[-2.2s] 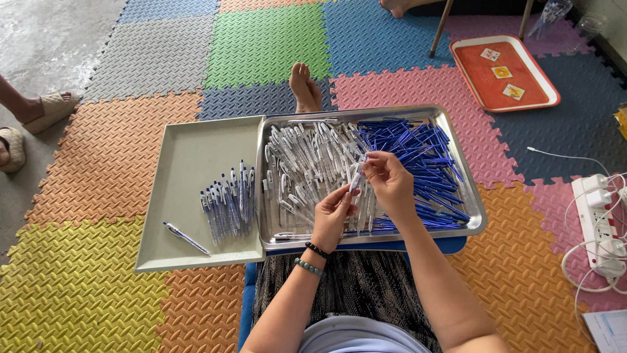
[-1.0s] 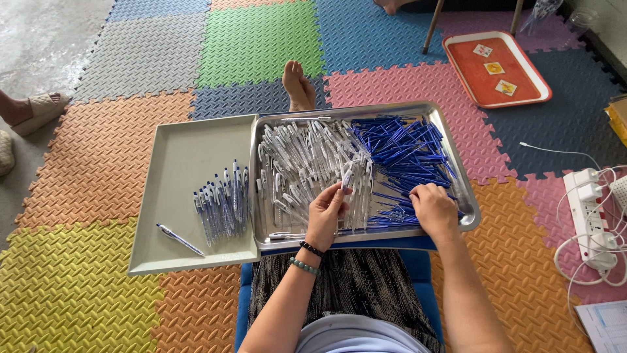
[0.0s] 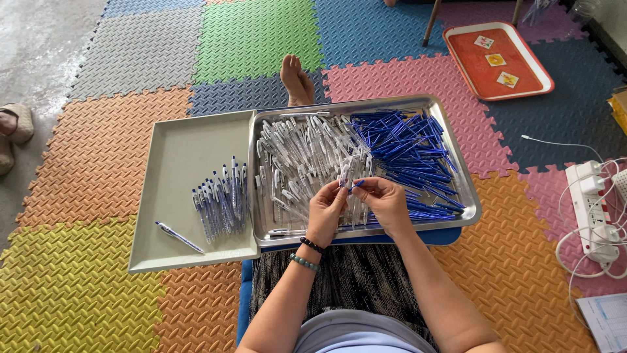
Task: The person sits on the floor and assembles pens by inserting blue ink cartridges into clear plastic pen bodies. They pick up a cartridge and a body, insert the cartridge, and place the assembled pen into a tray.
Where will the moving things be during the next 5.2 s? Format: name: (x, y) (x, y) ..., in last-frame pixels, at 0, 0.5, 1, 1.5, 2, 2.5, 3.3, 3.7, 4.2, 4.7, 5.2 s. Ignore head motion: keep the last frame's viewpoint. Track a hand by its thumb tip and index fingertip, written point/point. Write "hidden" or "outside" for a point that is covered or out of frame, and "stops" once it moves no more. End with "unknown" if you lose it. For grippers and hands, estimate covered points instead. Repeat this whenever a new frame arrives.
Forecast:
clear pen body with white clip: (344, 177) (351, 184) (363, 191) (357, 185) stops
blue ink cartridge: (361, 183) (372, 170) (378, 180) (369, 169) (365, 168) stops
left hand: (345, 189)/(345, 181) (348, 189)/(351, 183) (359, 197)/(361, 190) (353, 193)/(357, 185) stops
right hand: (350, 188)/(355, 182) (371, 173)/(369, 169) (381, 176)/(379, 175) (369, 164)/(368, 153) (366, 162)/(367, 152) (367, 161)/(371, 156) (369, 160)/(372, 154) (370, 159)/(373, 154) (372, 158)/(374, 154) (372, 160)/(371, 154) (366, 165)/(365, 162)

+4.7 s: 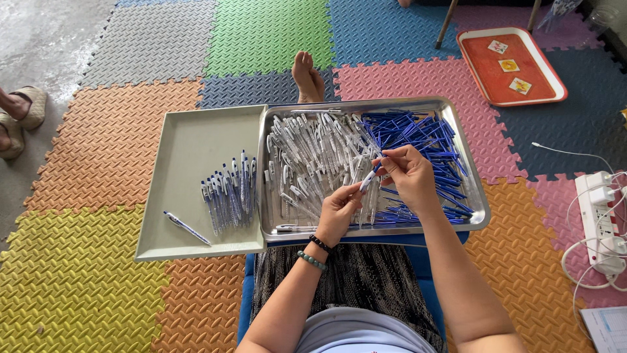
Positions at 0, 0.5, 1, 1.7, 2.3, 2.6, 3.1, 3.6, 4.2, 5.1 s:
blue ink cartridge: (377, 167) (374, 168) (369, 179) (368, 182) stops
right hand: (383, 160)/(383, 153) (377, 164)/(376, 161) (372, 169)/(374, 169) (373, 168)/(378, 173) (372, 168)/(379, 174) (372, 168)/(380, 175) (373, 168)/(381, 175) (374, 166)/(377, 169) (372, 168)/(376, 172) (373, 167)/(377, 175)

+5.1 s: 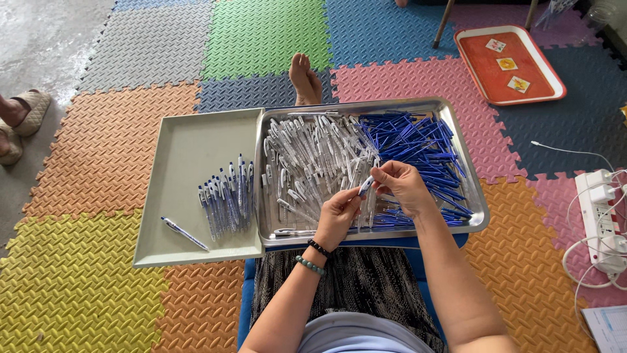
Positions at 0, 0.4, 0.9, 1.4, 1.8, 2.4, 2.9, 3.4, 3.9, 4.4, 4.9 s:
clear pen body with white clip: (364, 187) (364, 187) (364, 186) (353, 180) (192, 198) hidden hidden hidden hidden hidden hidden
blue ink cartridge: (364, 187) (364, 187) (364, 186) (353, 180) (192, 198) hidden hidden hidden hidden hidden hidden
clear pen body with white clip: hidden hidden hidden hidden hidden hidden hidden (290, 183) (363, 186) (360, 181) (357, 183)
left hand: (359, 198)/(363, 188) (359, 198)/(363, 187) (359, 197)/(362, 186) (354, 191)/(352, 179) (200, 203)/(190, 193) (223, 182)/(211, 171) (302, 204)/(283, 200) (296, 175)/(272, 155) (371, 196)/(373, 179) (359, 187)/(362, 172) (356, 192)/(356, 177)
right hand: (370, 170)/(374, 177) (369, 167)/(376, 179) (370, 165)/(376, 176) (381, 163)/(382, 170) (403, 173)/(405, 180) (404, 207)/(400, 204) (405, 196)/(404, 193) (403, 190)/(401, 186) (376, 172)/(383, 164) (369, 167)/(374, 161) (362, 171)/(367, 166)

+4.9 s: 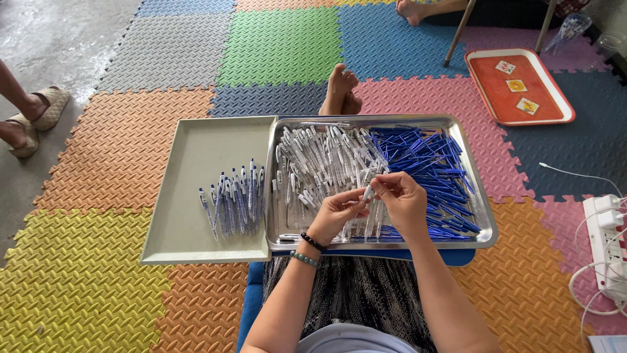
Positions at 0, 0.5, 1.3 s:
right hand: (373, 183)/(378, 178) (372, 185)/(373, 184) (413, 178)/(414, 179)

